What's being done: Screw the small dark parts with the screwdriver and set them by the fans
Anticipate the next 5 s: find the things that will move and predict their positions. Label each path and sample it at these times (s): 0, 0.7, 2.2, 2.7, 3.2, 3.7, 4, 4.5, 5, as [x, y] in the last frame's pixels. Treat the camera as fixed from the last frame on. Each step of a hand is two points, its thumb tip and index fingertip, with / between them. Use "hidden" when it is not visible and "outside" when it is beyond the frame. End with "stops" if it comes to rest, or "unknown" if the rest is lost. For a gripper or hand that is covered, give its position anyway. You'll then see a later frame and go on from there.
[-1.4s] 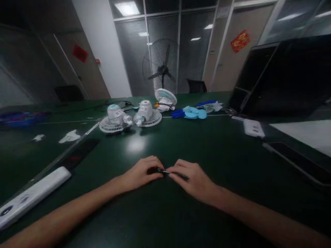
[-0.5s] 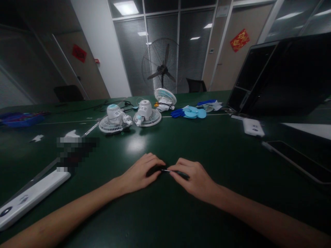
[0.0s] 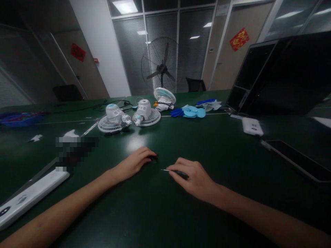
small dark part with green circuit board: [153, 159] [123, 139] [153, 161] [157, 169] [158, 172] [123, 138] [123, 139] [123, 138] [126, 139]
left hand: [149, 160]/[156, 157] [119, 143]/[117, 141] [153, 164]/[156, 161] [161, 175]/[165, 172] [162, 180]/[165, 175] [124, 140]/[126, 138] [120, 142]/[119, 139] [126, 137]/[124, 137] [127, 140]/[126, 137]

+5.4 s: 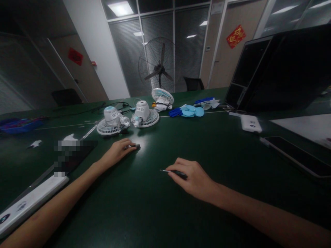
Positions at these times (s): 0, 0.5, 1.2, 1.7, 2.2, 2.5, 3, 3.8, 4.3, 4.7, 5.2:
small dark part with green circuit board: [136, 147] [147, 158] [156, 172] [156, 174] [155, 175] [156, 175] [123, 140] [118, 140] [123, 142] [154, 168] [157, 173]
left hand: [136, 148]/[137, 147] [146, 158]/[148, 159] [158, 177]/[160, 174] [161, 179]/[163, 176] [161, 182]/[164, 175] [158, 180]/[162, 177] [123, 143]/[124, 140] [117, 138]/[115, 138] [126, 142]/[124, 140] [155, 171]/[159, 167] [160, 178]/[164, 171]

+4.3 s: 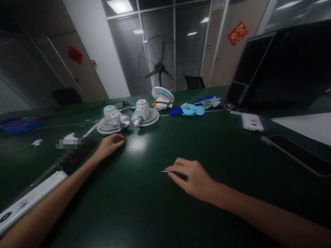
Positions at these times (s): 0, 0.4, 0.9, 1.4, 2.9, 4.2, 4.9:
small black screwdriver: [175, 174] [175, 173] [175, 175] [173, 174] [179, 166] [177, 169] [173, 171]
small dark part with green circuit board: [123, 141] [154, 167] [157, 172] [156, 173] [130, 149] [144, 151] [157, 169]
left hand: [126, 141]/[124, 139] [155, 170]/[159, 166] [160, 177]/[164, 171] [160, 178]/[166, 170] [133, 147]/[135, 144] [143, 153]/[146, 144] [159, 174]/[164, 161]
right hand: [171, 175]/[164, 171] [171, 174]/[165, 172] [170, 176]/[164, 174] [169, 175]/[162, 172] [174, 166]/[168, 162] [172, 170]/[165, 168] [169, 173]/[162, 169]

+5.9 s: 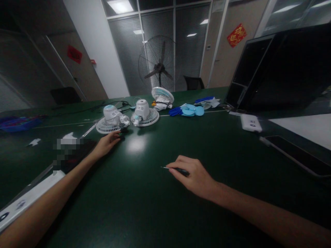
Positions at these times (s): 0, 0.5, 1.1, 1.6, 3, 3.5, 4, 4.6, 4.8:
small dark part with green circuit board: [121, 138] [121, 139] [120, 138] [120, 138] [157, 164] [159, 168] [159, 168] [158, 166] [160, 170]
left hand: [120, 139]/[120, 132] [114, 146]/[113, 144] [115, 138]/[116, 132] [117, 140]/[116, 140] [153, 167]/[159, 161] [156, 173]/[162, 161] [161, 176]/[165, 157] [159, 173]/[164, 153] [160, 174]/[166, 169]

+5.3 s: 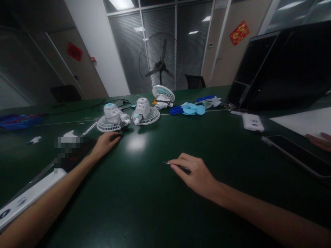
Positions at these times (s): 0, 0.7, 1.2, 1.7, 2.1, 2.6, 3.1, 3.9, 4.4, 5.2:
small black screwdriver: [178, 167] [179, 167] [178, 167] [178, 168] [176, 171] [176, 172] [177, 170] [176, 172] [174, 171] [174, 175]
small dark part with green circuit board: [118, 136] [118, 133] [119, 134] [122, 137] [157, 166] [158, 168] [157, 169] stops
left hand: [121, 138]/[121, 135] [118, 134]/[117, 132] [120, 136]/[119, 134] [125, 138]/[123, 136] [158, 169]/[161, 166] [159, 172]/[163, 168] [160, 175]/[162, 170] [159, 175]/[162, 171] [161, 176]/[163, 172] [162, 178]/[163, 173]
right hand: [173, 167]/[167, 163] [173, 167]/[167, 164] [173, 168]/[167, 164] [173, 168]/[167, 164] [172, 172]/[166, 169] [172, 174]/[165, 171] [172, 171]/[166, 169] [172, 173]/[166, 172] [169, 174]/[161, 168] [171, 176]/[162, 172]

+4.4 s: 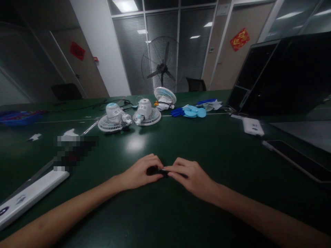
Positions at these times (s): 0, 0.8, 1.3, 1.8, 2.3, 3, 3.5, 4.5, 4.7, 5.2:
small dark part with green circuit board: [158, 172] [159, 172] [159, 173] [154, 166] [128, 139] [128, 140] [128, 140] [159, 169] [161, 172] [162, 173]
left hand: [162, 177]/[165, 173] [163, 179]/[165, 174] [164, 181]/[164, 176] [151, 171]/[155, 167] [128, 141]/[129, 138] [120, 142]/[121, 141] [126, 141]/[127, 140] [158, 172]/[159, 171] [161, 177]/[163, 171] [160, 177]/[164, 171]
right hand: [170, 175]/[163, 169] [173, 177]/[164, 173] [170, 176]/[163, 172] [174, 173]/[168, 170] [174, 175]/[168, 171] [174, 175]/[167, 172] [174, 175]/[167, 172] [174, 174]/[168, 172] [175, 175]/[169, 174] [175, 175]/[171, 175]

